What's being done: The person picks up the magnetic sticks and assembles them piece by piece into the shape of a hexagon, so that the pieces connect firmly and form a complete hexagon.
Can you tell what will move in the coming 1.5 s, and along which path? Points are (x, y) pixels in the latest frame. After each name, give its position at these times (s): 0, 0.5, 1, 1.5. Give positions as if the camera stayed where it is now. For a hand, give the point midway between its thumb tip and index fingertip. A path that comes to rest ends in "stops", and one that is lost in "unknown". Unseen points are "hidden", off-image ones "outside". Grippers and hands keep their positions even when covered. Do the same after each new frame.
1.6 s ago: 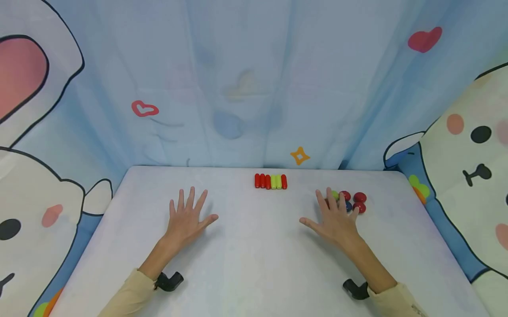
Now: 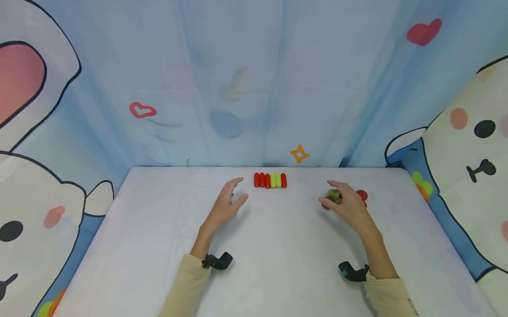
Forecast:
left hand: (260, 185) (272, 178) (275, 183) (270, 183)
right hand: (336, 190) (336, 197) stops

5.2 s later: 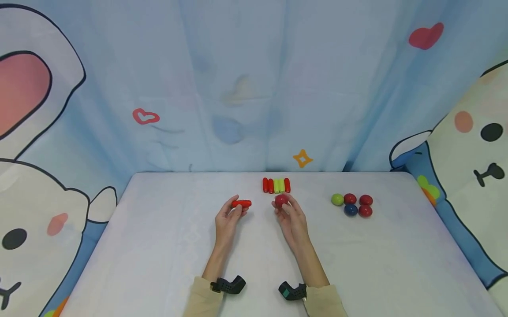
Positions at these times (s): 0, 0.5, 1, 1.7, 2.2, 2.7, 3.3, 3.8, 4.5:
red magnetic stick: (242, 203) (250, 207) (251, 206) (252, 208) (250, 209) (246, 211) (246, 218) stops
red magnetic ball: (281, 201) (273, 204) (270, 206) (266, 207) (265, 208) (261, 208) (259, 211) (257, 212) (252, 213)
left hand: (255, 200) (262, 205) (263, 204) (265, 207) (265, 207) (265, 209) (270, 210) stops
right hand: (296, 195) (288, 198) (285, 201) (281, 203) (281, 204) (278, 206) stops

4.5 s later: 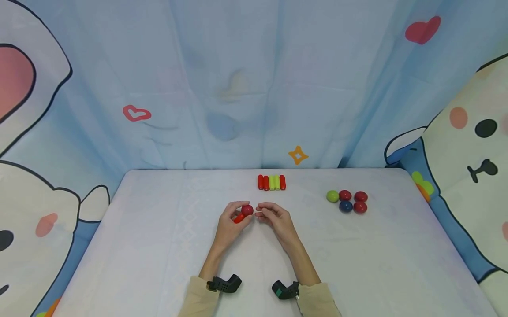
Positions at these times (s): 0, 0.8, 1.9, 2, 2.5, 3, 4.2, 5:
red magnetic ball: (247, 210) (241, 214) stops
red magnetic stick: (283, 182) (283, 182) (283, 182) (283, 182) (283, 182) (293, 187) (253, 206) (249, 209)
right hand: (274, 205) (275, 205) (293, 183) (294, 180) (295, 184) (305, 188) (270, 201) (270, 201)

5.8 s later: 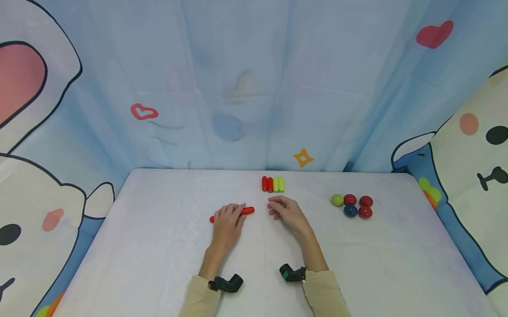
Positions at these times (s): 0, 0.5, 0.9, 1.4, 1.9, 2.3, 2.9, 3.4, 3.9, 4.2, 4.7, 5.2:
red magnetic stick: (247, 211) (246, 211) (245, 210) (241, 208) stops
green magnetic ball: (337, 200) (337, 200) (337, 200) (337, 200) (337, 200) (337, 200) (337, 200) (330, 200) (324, 201) (310, 196) (283, 191) (264, 199)
left hand: (260, 208) (259, 209) (259, 208) (254, 207) (250, 205) (249, 206) (252, 206) stops
right hand: (283, 200) (287, 198) (295, 195) (317, 187) (337, 186) (340, 188) (342, 191) (344, 196) (336, 198) (322, 192) (297, 187) (278, 196)

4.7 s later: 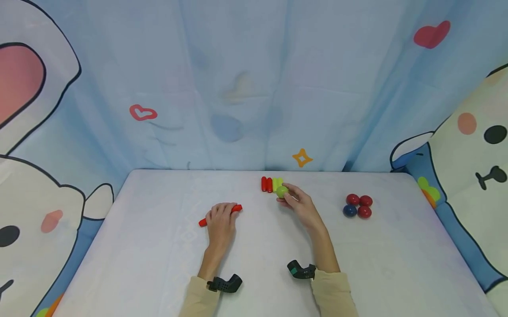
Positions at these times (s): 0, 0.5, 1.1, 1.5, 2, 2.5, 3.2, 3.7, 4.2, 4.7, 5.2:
red magnetic stick: (203, 223) (203, 222) (208, 220) (208, 221) (204, 218) (200, 223) (198, 228) (195, 234) stops
green magnetic ball: (282, 191) (263, 199) (256, 206) (253, 208) (248, 208) (243, 207) (238, 205) (232, 208) stops
right hand: (296, 188) (277, 196) (270, 203) (267, 205) (267, 205) (268, 206) (272, 204) (277, 201) (284, 199) (291, 192) (295, 181)

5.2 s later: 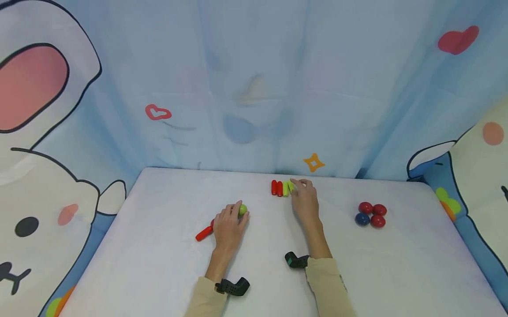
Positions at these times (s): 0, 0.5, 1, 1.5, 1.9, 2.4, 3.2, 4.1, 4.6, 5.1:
red magnetic stick: (204, 233) (204, 233) (206, 231) (207, 231) (207, 231) (207, 231) (204, 233) (197, 237) stops
yellow-green magnetic stick: (291, 188) (302, 191) (291, 190) (264, 201) (261, 206) (260, 208) (252, 208) (249, 211) stops
right hand: (305, 185) (314, 196) (303, 189) (278, 200) (275, 204) (273, 205) (275, 204) (272, 207) (277, 205) (282, 203)

